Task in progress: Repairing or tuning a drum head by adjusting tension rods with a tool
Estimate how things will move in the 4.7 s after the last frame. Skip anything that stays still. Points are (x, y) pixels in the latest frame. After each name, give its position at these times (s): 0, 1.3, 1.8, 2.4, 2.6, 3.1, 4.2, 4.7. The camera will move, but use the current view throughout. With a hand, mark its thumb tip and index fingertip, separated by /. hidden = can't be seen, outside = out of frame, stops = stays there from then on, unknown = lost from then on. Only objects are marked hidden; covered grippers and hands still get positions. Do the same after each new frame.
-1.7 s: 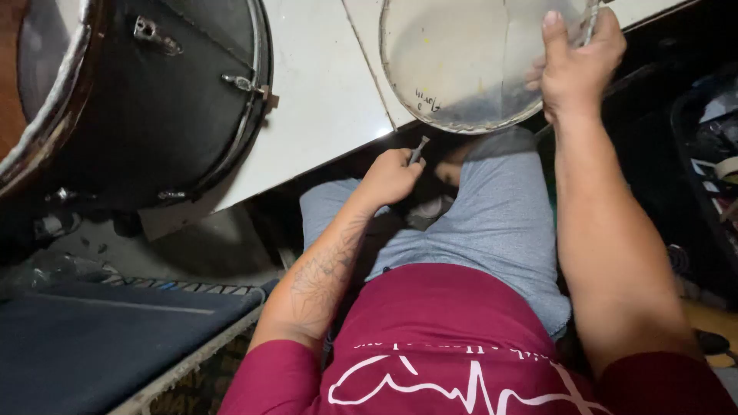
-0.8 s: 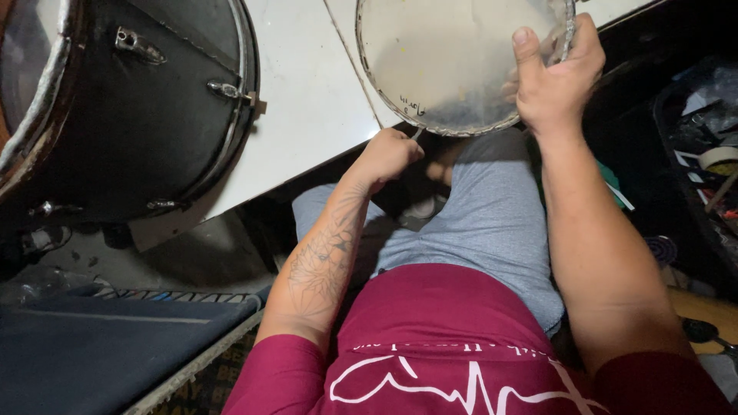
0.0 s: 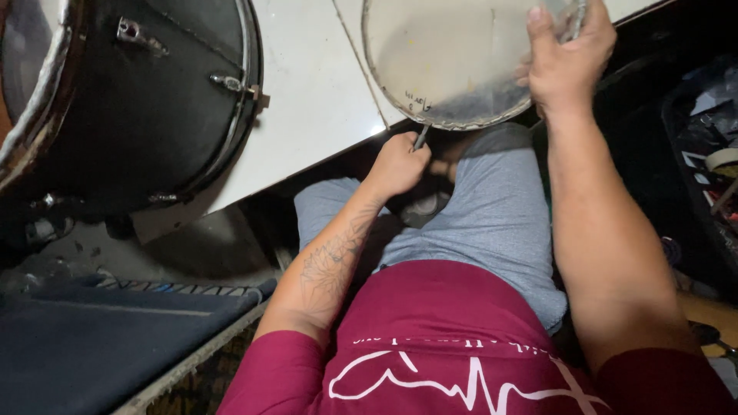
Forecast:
right hand: (537, 4)/(558, 18) (533, 6)/(554, 16) (540, 10)/(561, 36) (527, 36)/(550, 52) (525, 42)/(549, 60) (536, 16)/(558, 41) (531, 12)/(554, 36) (532, 4)/(547, 14)

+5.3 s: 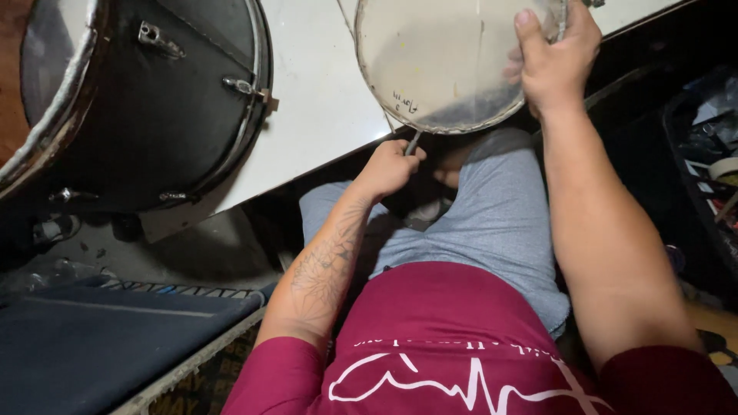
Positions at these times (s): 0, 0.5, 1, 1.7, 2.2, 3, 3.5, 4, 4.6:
right hand: (521, 10)/(542, 18) (526, 27)/(541, 46) (515, 41)/(538, 61) (519, 38)/(542, 63) (518, 49)/(537, 64) (529, 23)/(543, 38) (528, 27)/(545, 47) (526, 34)/(544, 53) (521, 50)/(539, 63)

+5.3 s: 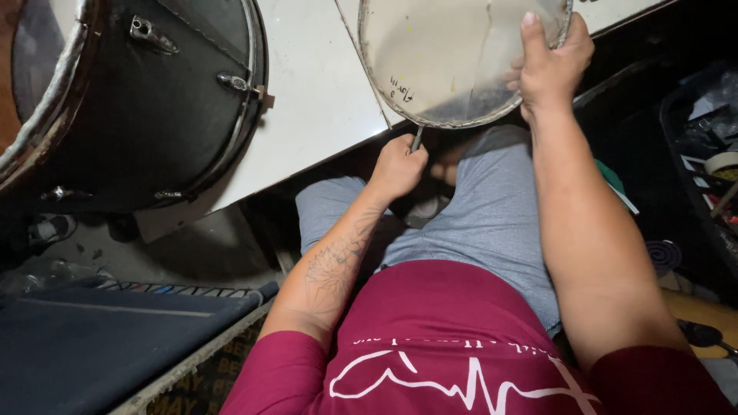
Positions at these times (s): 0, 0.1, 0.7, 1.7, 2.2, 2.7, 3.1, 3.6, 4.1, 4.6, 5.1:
round translucent drum head: (464, 35) (465, 33) (456, 30) (453, 30) (457, 29) (460, 39) (472, 38) (436, 36) stops
small metal pincers: (416, 141) (417, 140) (418, 139) (408, 132) (405, 134) (398, 133) (392, 106) (353, 76) (347, 95) stops
left hand: (419, 152)/(412, 160) (419, 152)/(412, 160) (425, 155)/(424, 157) (408, 148)/(399, 160) (405, 146)/(399, 155) (399, 149)/(395, 162) (394, 117)/(385, 122) (375, 90)/(361, 63) (501, 145)/(494, 136) (423, 97)/(414, 74) (428, 48)/(456, 35)
right hand: (531, 13)/(542, 28) (532, 15)/(544, 29) (515, 6)/(544, 21) (513, 3)/(541, 18) outside/(538, 9) (521, 11)/(532, 27) (532, 21)/(538, 33) (481, 94)/(505, 65) (457, 146)/(468, 146) (465, 103)/(459, 80) (438, 98)/(439, 42)

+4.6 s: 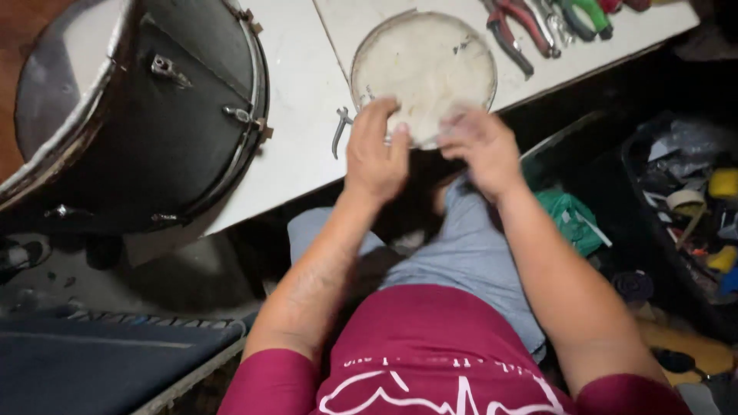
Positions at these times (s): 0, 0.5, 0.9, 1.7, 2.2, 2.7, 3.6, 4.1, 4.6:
round translucent drum head: (423, 78) (423, 78) (423, 78) (423, 78) (425, 87) (428, 85) (458, 82) (450, 82) (451, 81)
small metal pincers: (343, 127) (343, 127) (343, 127) (350, 128) (356, 152) (362, 168) (410, 178) (408, 171) (408, 167)
left hand: (412, 132)/(404, 113) (416, 91)/(441, 82) (412, 127)/(403, 91) (331, 137)/(330, 134) (342, 161)/(339, 164) (361, 184)/(375, 162) (410, 200)/(417, 200) (411, 187)/(405, 195) (411, 190)/(405, 189)
right hand: (450, 139)/(443, 120) (425, 134)/(426, 87) (519, 64)/(458, 64) (568, 113)/(560, 112) (477, 92)/(504, 85) (497, 80)/(503, 86) (528, 59)/(538, 60) (522, 64)/(535, 70) (521, 73)/(539, 71)

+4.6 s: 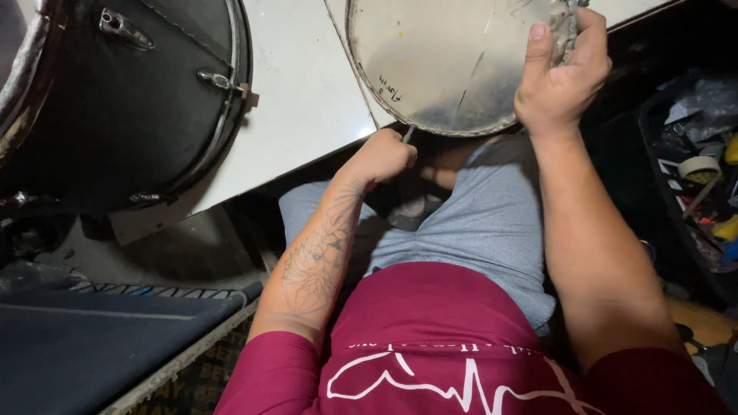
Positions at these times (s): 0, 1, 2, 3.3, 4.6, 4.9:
right hand: (541, 26)/(562, 22) (552, 0)/outside (535, 24)/(556, 16) (544, 2)/(555, 3) (517, 26)/(541, 49) (524, 17)/(545, 33)

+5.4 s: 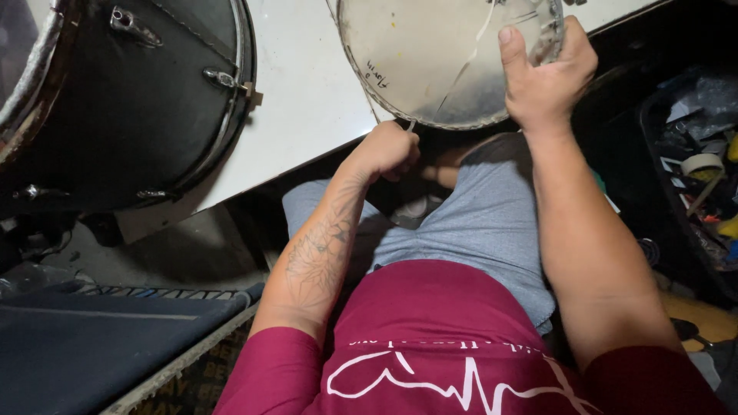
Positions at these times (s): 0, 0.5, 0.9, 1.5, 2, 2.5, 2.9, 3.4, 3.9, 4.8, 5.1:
round translucent drum head: (450, 32) (453, 28) (451, 27) (450, 32) (446, 37) (475, 35) (462, 41) (453, 40) (446, 40) (468, 26) (460, 26)
small metal pincers: (409, 130) (408, 135) (408, 136) (420, 136) (419, 135) (415, 143) (407, 148) (409, 140) (411, 137) (411, 142) (414, 130)
left hand: (412, 151)/(411, 158) (410, 151)/(401, 158) (412, 154)/(404, 163) (423, 156)/(414, 159) (421, 155)/(417, 162) (416, 157)/(411, 166) (412, 161)/(406, 173) (412, 160)/(402, 163) (412, 157)/(414, 168) (415, 163)/(404, 168) (420, 153)/(411, 157)
right hand: (510, 27)/(537, 51) (515, 7)/(540, 26) (512, 1)/(543, 18) (508, 23)/(538, 47) (503, 41)/(533, 69) (534, 14)/(548, 37) (527, 22)/(546, 49) (515, 23)/(538, 48) (506, 37)/(529, 62) (531, 24)/(544, 40) (524, 30)/(537, 45)

